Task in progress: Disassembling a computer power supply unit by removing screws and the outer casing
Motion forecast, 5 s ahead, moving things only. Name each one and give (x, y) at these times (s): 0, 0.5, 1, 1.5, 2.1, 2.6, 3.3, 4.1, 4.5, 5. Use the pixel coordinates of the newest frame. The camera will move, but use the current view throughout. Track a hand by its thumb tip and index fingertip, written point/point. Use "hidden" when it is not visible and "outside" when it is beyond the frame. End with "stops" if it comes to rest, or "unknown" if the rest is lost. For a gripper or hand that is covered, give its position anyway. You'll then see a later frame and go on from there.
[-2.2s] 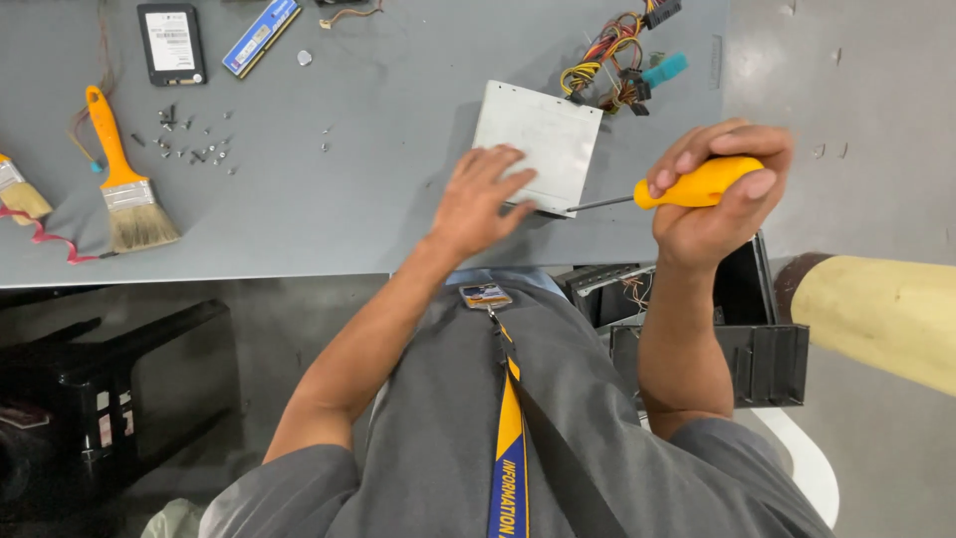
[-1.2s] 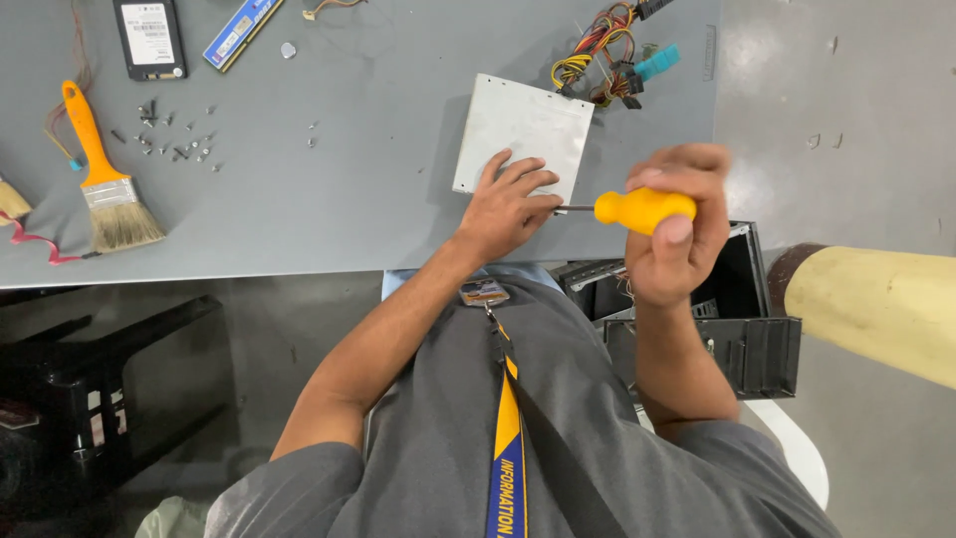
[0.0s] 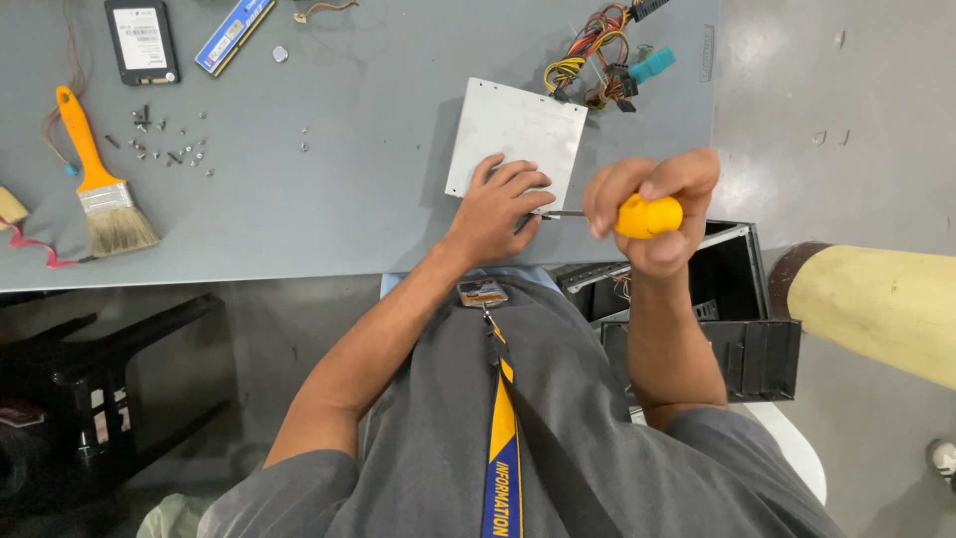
left hand: (537, 218)/(549, 203) (562, 219)/(583, 213) (581, 221)/(580, 214) (585, 213)/(577, 207) (583, 227)/(581, 219) (581, 221)/(595, 220) (579, 222)/(587, 224) (576, 228)/(608, 213) (587, 216)/(580, 220) (598, 222)/(588, 218)
right hand: (693, 256)/(645, 199) (697, 244)/(651, 182) (664, 247)/(638, 195) (704, 228)/(658, 196) (655, 214)/(643, 190) (682, 205)/(649, 203) (682, 231)/(668, 210) (673, 259)/(674, 207) (708, 244)/(652, 193) (676, 242)/(632, 183)

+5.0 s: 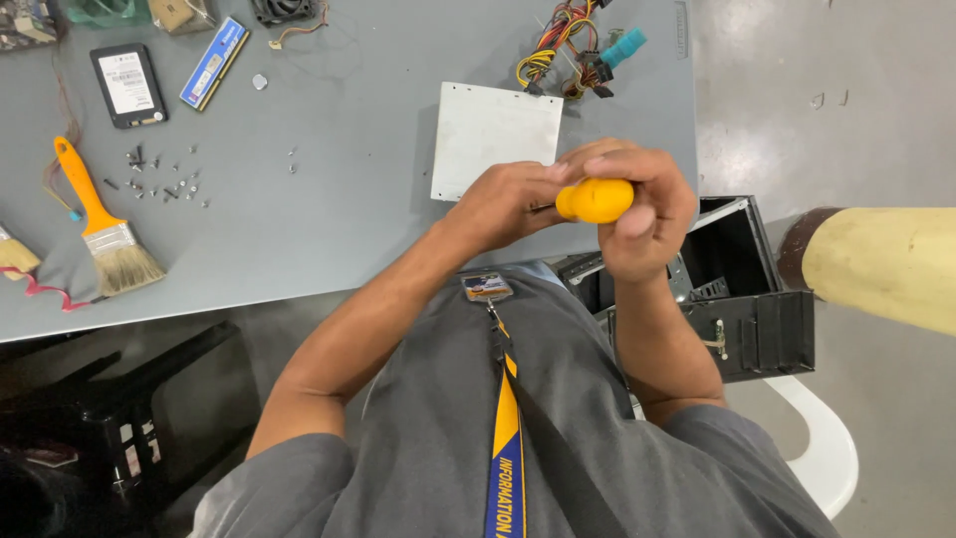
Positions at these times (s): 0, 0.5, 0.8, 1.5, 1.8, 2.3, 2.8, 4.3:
yellow-handled screwdriver: (587, 202) (618, 192) (617, 180) (712, 182) (742, 171) (684, 173) (615, 169) (558, 153)
left hand: (578, 211)/(567, 208) (577, 207)/(571, 198) (573, 206)/(567, 199) (532, 205)/(525, 205) (530, 203)/(525, 208) (540, 199)/(536, 210) (540, 206)/(534, 205) (465, 182)/(435, 162)
right hand: (639, 222)/(594, 169) (620, 236)/(606, 150) (607, 237)/(618, 158) (810, 195)/(783, 166) (830, 178)/(816, 170) (723, 197)/(740, 200) (609, 207)/(632, 202) (518, 157)/(549, 136)

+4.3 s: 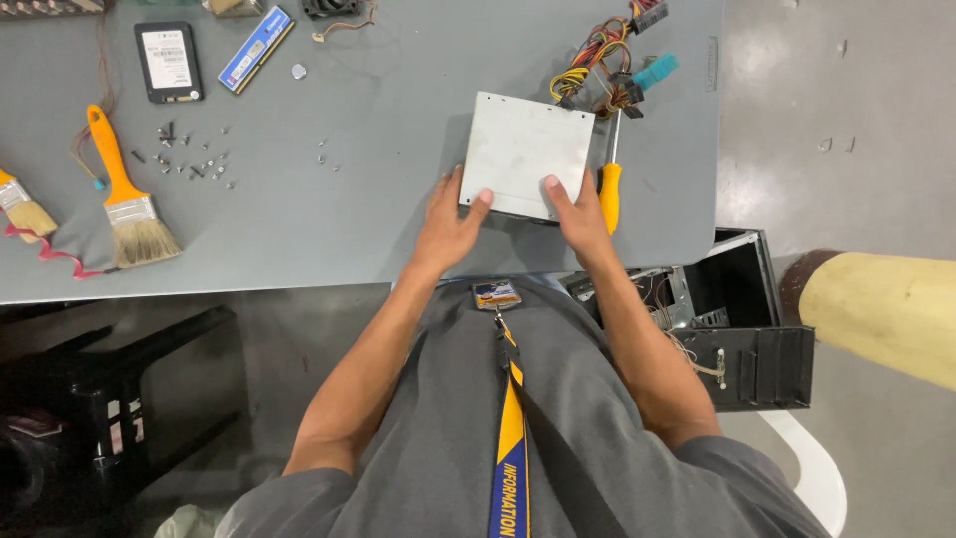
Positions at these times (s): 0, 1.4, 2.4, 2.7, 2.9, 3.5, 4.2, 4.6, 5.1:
gray power supply unit with cables: (527, 157) (518, 142) (489, 162) (483, 159) (476, 161) (476, 126) (482, 134) stops
left hand: (494, 187)/(463, 165) (461, 151)/(448, 151) (418, 171)/(430, 178) (425, 169)/(419, 172) (419, 166)/(402, 165) (483, 185)/(448, 142) (452, 143)/(434, 111) (446, 95)/(439, 65) (444, 94)/(441, 70)
right hand: (546, 167)/(576, 150) (547, 155)/(558, 85) (481, 97)/(509, 86) (477, 89)/(501, 82) (473, 86)/(497, 83) (452, 91)/(500, 46) (477, 87)/(506, 44) (476, 81)/(496, 52) (487, 78)/(503, 53)

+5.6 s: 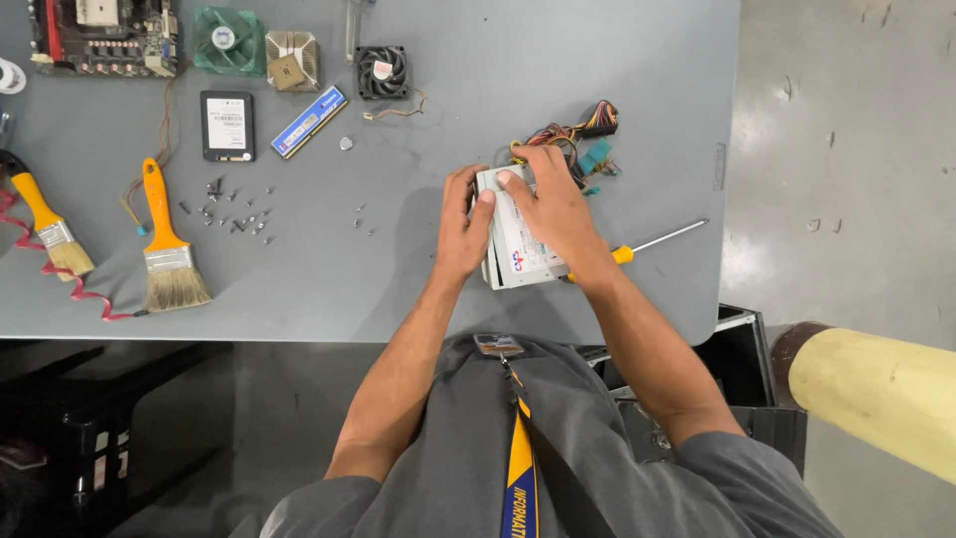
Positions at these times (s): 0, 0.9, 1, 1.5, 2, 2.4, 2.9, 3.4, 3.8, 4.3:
gray power supply unit with cables: (520, 227) (526, 235) (528, 235) (530, 233) (535, 235) (535, 235) (536, 236) (538, 234) (537, 239) (538, 230)
left hand: (484, 193)/(485, 169) (491, 198)/(491, 178) (489, 199)/(491, 176) (489, 202)/(491, 178) (490, 190)/(496, 180) (492, 190)/(498, 183) (494, 186)/(498, 178) (503, 211)/(484, 189) (498, 207)/(486, 175) (496, 196)/(489, 174)
right hand: (500, 174)/(515, 154) (524, 183)/(543, 163) (525, 192)/(543, 170) (514, 209)/(541, 161) (553, 148)/(550, 171) (566, 126)/(550, 174) (504, 202)/(533, 161) (516, 196)/(545, 162) (519, 198)/(549, 166) (553, 187)/(556, 171)

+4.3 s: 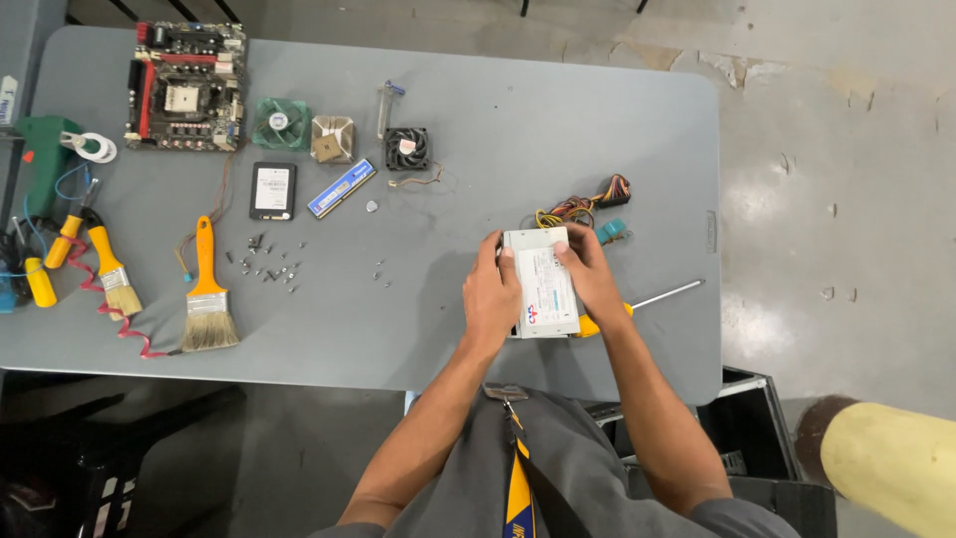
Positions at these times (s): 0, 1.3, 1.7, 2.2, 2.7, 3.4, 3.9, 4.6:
gray power supply unit with cables: (541, 282) (543, 278) (576, 279) (562, 280) stops
left hand: (503, 251)/(497, 233) (516, 262)/(504, 269) (526, 273)/(529, 262) (561, 274)/(536, 234) (589, 254)/(552, 208) (566, 253)/(539, 212) (542, 230)/(541, 219) (522, 259)/(506, 267)
right hand: (553, 244)/(557, 230) (598, 271)/(583, 272) (590, 281)/(619, 263) (579, 272)/(597, 252) (604, 244)/(596, 232) (603, 244)/(596, 232) (553, 354)/(588, 301) (604, 293)/(593, 277)

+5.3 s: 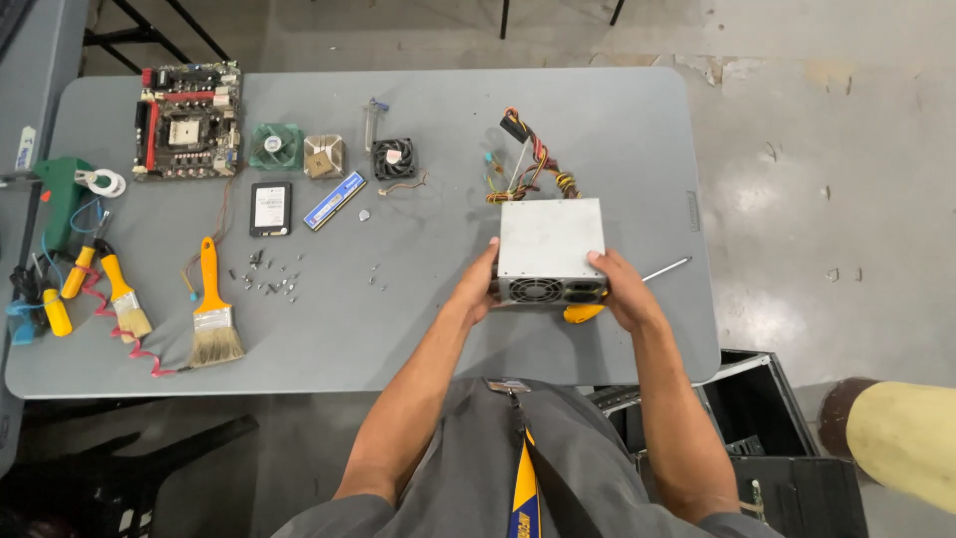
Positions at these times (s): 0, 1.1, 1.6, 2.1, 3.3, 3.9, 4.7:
gray power supply unit with cables: (551, 251) (527, 242) (525, 238) (527, 243) (531, 253) (538, 261) (539, 263)
left hand: (505, 231)/(507, 252) (502, 227)/(494, 226) (497, 227)/(490, 225) (508, 202)/(500, 188) (539, 261)/(511, 238) (544, 287)/(520, 261) (532, 283)/(523, 265)
right hand: (589, 251)/(583, 250) (519, 229)/(559, 206) (536, 229)/(568, 203) (541, 204)/(550, 189) (615, 208)/(576, 232) (611, 238)/(581, 262) (549, 234)/(569, 254)

